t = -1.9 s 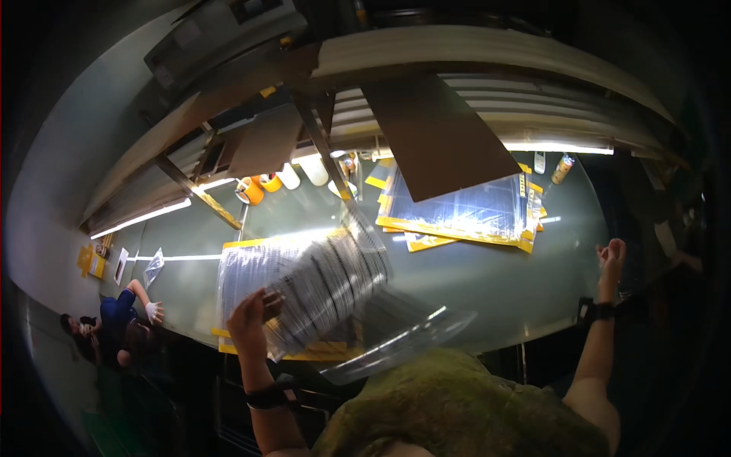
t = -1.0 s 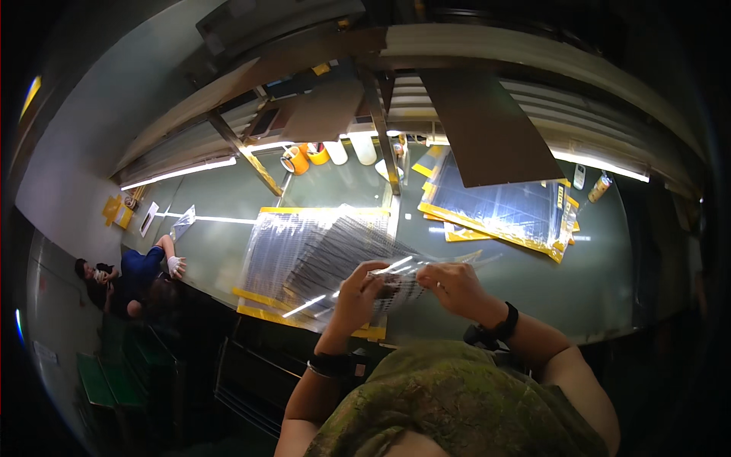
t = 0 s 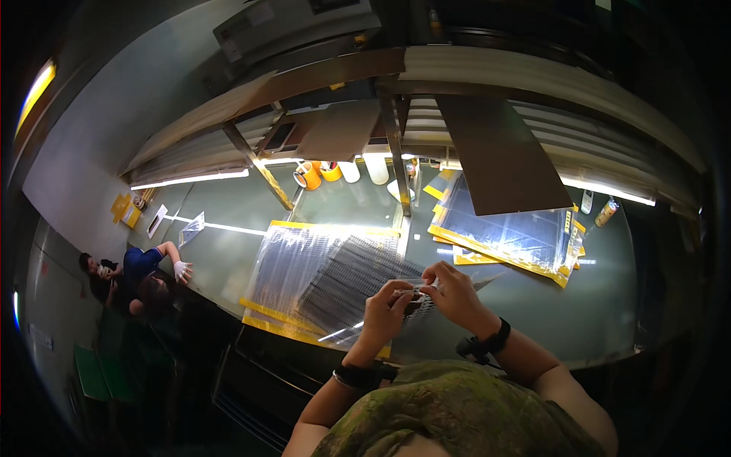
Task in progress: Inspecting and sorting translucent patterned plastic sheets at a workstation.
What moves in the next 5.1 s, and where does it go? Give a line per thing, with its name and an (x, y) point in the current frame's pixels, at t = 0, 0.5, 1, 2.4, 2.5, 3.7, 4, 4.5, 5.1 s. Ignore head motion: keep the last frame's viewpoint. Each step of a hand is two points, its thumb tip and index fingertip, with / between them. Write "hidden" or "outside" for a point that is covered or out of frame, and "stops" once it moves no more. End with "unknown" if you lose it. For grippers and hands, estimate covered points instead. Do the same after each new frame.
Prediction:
translucent black-patterned plastic sheet: (363, 282) (358, 281) (357, 283) (388, 293) (367, 301) (366, 293) (371, 288) (379, 291) (372, 292)
clear tape strips: hidden hidden hidden (563, 273) (563, 295) (521, 310) (506, 351) hidden hidden
left hand: (410, 295)/(411, 288) (409, 292)/(409, 288) (408, 287)/(408, 285) (334, 285)/(341, 282) (296, 273)/(305, 270) (264, 311)/(268, 309) (277, 287)/(267, 278) (435, 254)/(432, 236) (438, 273)/(434, 257)
right hand: (426, 286)/(428, 280) (418, 287)/(420, 286) (421, 283)/(423, 283) (566, 266)/(567, 265) (593, 284)/(593, 284) (527, 290)/(524, 288) (526, 351)/(527, 346) (454, 410)/(442, 412) (495, 294)/(498, 277)

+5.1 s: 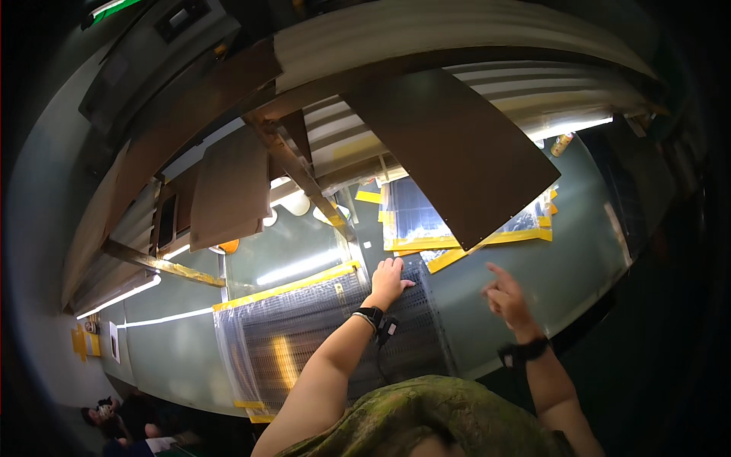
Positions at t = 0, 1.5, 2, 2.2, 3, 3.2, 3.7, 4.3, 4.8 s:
translucent black-patterned plastic sheet: (354, 337) (353, 344) (353, 340) (350, 338) (374, 341) (382, 337) (370, 340) (354, 336) (371, 331)
clear tape strips: hidden hidden hidden hidden (461, 347) (494, 377) hidden hidden hidden
left hand: (411, 282)/(401, 269) (421, 298)/(418, 297) (412, 295)/(415, 292) (413, 297)/(418, 295) (407, 280)/(404, 286) (397, 266)/(396, 272) (399, 282)/(394, 287) (381, 268)/(367, 254) (397, 278)/(394, 276)
right hand: (492, 292)/(487, 270) (426, 295)/(429, 294) (420, 297)/(431, 296) (424, 288)/(433, 289) (476, 335)/(478, 339) (504, 373)/(506, 373) (583, 397)/(575, 399) (465, 296)/(457, 282) (453, 277)/(447, 273)

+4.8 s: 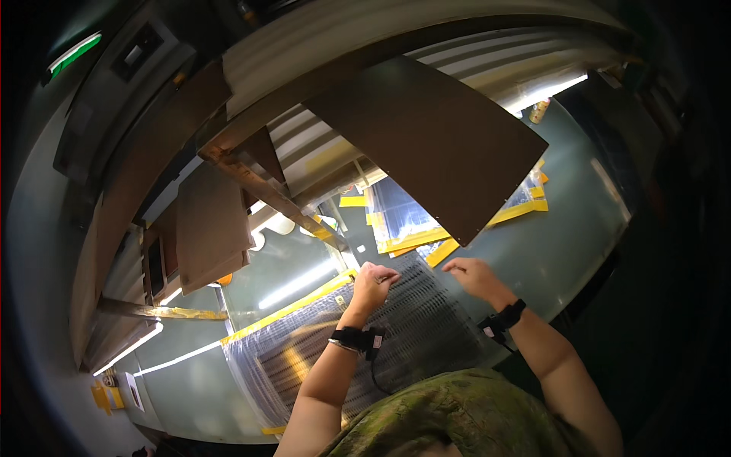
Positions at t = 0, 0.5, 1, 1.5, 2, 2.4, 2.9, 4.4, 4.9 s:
translucent black-patterned plastic sheet: (383, 337) (384, 345) (385, 349) (391, 342) (372, 341) (365, 344) (373, 345) (375, 347) (387, 347)
left hand: (399, 279)/(395, 277) (414, 292)/(414, 292) (377, 310)/(383, 308) (414, 305)/(414, 299) (427, 295)/(422, 291) (428, 290)/(422, 289) (424, 290)/(427, 283) (436, 286)/(433, 286) (433, 281)/(430, 293)
right hand: (456, 268)/(449, 265) (438, 275)/(438, 273) (468, 263)/(477, 253) (438, 302)/(438, 292) (433, 289)/(437, 289) (436, 291)/(440, 289) (431, 285)/(443, 285) (446, 282)/(449, 281) (457, 278)/(457, 280)

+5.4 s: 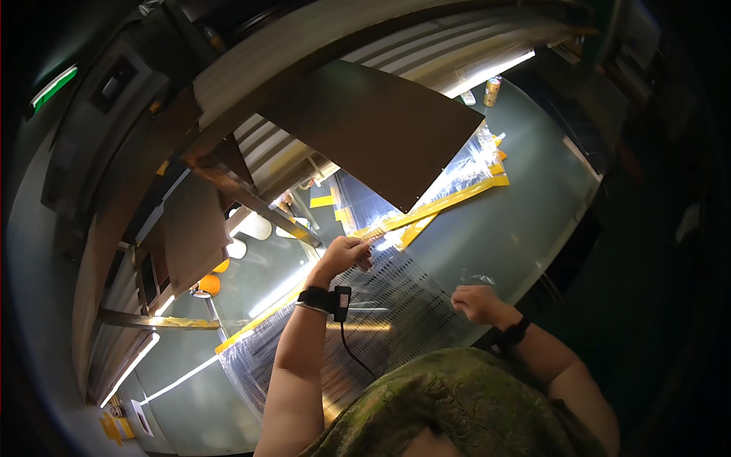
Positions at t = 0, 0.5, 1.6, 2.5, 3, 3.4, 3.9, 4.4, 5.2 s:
clear tape strips: (474, 283) (532, 342) hidden (438, 250) (445, 256) (449, 256) (442, 256) (444, 246) (476, 266)
left hand: (370, 244)/(371, 256) (371, 248)/(371, 256) (383, 249)/(370, 238) (417, 257)/(408, 257) (425, 254)/(419, 256) (429, 253)/(423, 254) (417, 255)/(418, 249) (425, 253)/(427, 251) (397, 235)/(398, 243)
right hand: (456, 305)/(457, 304) (536, 356)/(538, 354) (509, 317)/(508, 312) (433, 255)/(433, 247) (432, 253)/(435, 252) (437, 253)/(440, 252) (428, 257)/(440, 256) (432, 242)/(438, 242) (480, 277)/(486, 277)

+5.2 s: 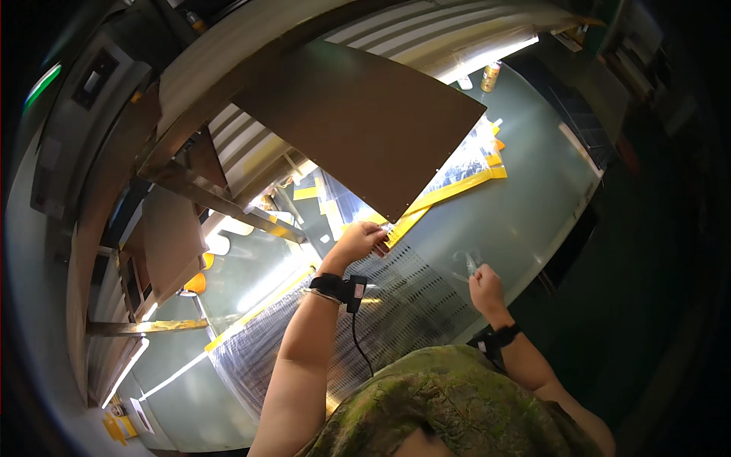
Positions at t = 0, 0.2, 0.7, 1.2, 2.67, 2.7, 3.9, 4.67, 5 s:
translucent black-patterned plastic sheet: (371, 326) (370, 326) (350, 332) (342, 332) (333, 344) (337, 339) (295, 353) stops
clear tape strips: (469, 265) (487, 292) (567, 368) (526, 303) hidden hidden (339, 419) hidden hidden
left hand: (385, 232)/(387, 240) (389, 236)/(389, 244) (356, 251)/(355, 258) (363, 267)/(351, 266) (315, 370)/(322, 364) (313, 368)/(322, 359) (338, 438)/(326, 440) (494, 446)/(499, 438) (508, 419)/(509, 411)
right hand: (472, 276)/(479, 277) (493, 305)/(500, 308) (579, 360)/(579, 366) (538, 275)/(536, 274) (407, 300)/(410, 291) (406, 304)/(406, 295) (340, 419)/(336, 414) (335, 413)/(338, 410) (276, 379)/(282, 384)

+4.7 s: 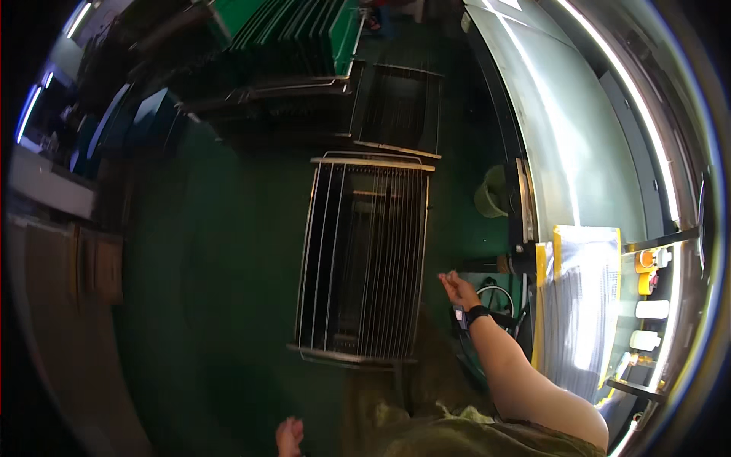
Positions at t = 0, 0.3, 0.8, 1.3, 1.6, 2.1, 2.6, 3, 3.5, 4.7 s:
translucent black-patterned plastic sheet: (574, 326) (574, 326) (574, 326) (574, 326) (574, 326) (574, 326) (552, 360) (559, 354) (583, 377) (553, 366)
left hand: (292, 418)/(295, 420) (308, 428)/(312, 426) (294, 411)/(291, 411) (269, 358)/(272, 363) (378, 272)/(371, 261) (516, 355)/(557, 344) (501, 312)/(542, 323) (501, 316)/(540, 325) (513, 259)/(484, 275) (539, 246)/(526, 255)
right hand: (452, 271)/(446, 271) (502, 214)/(492, 215) (477, 206)/(475, 206) (471, 230)/(468, 226) (462, 369)/(460, 358) (516, 431)/(509, 430) (523, 425)/(519, 424) (527, 433)/(518, 428) (533, 443)/(536, 436) outside/(519, 454)

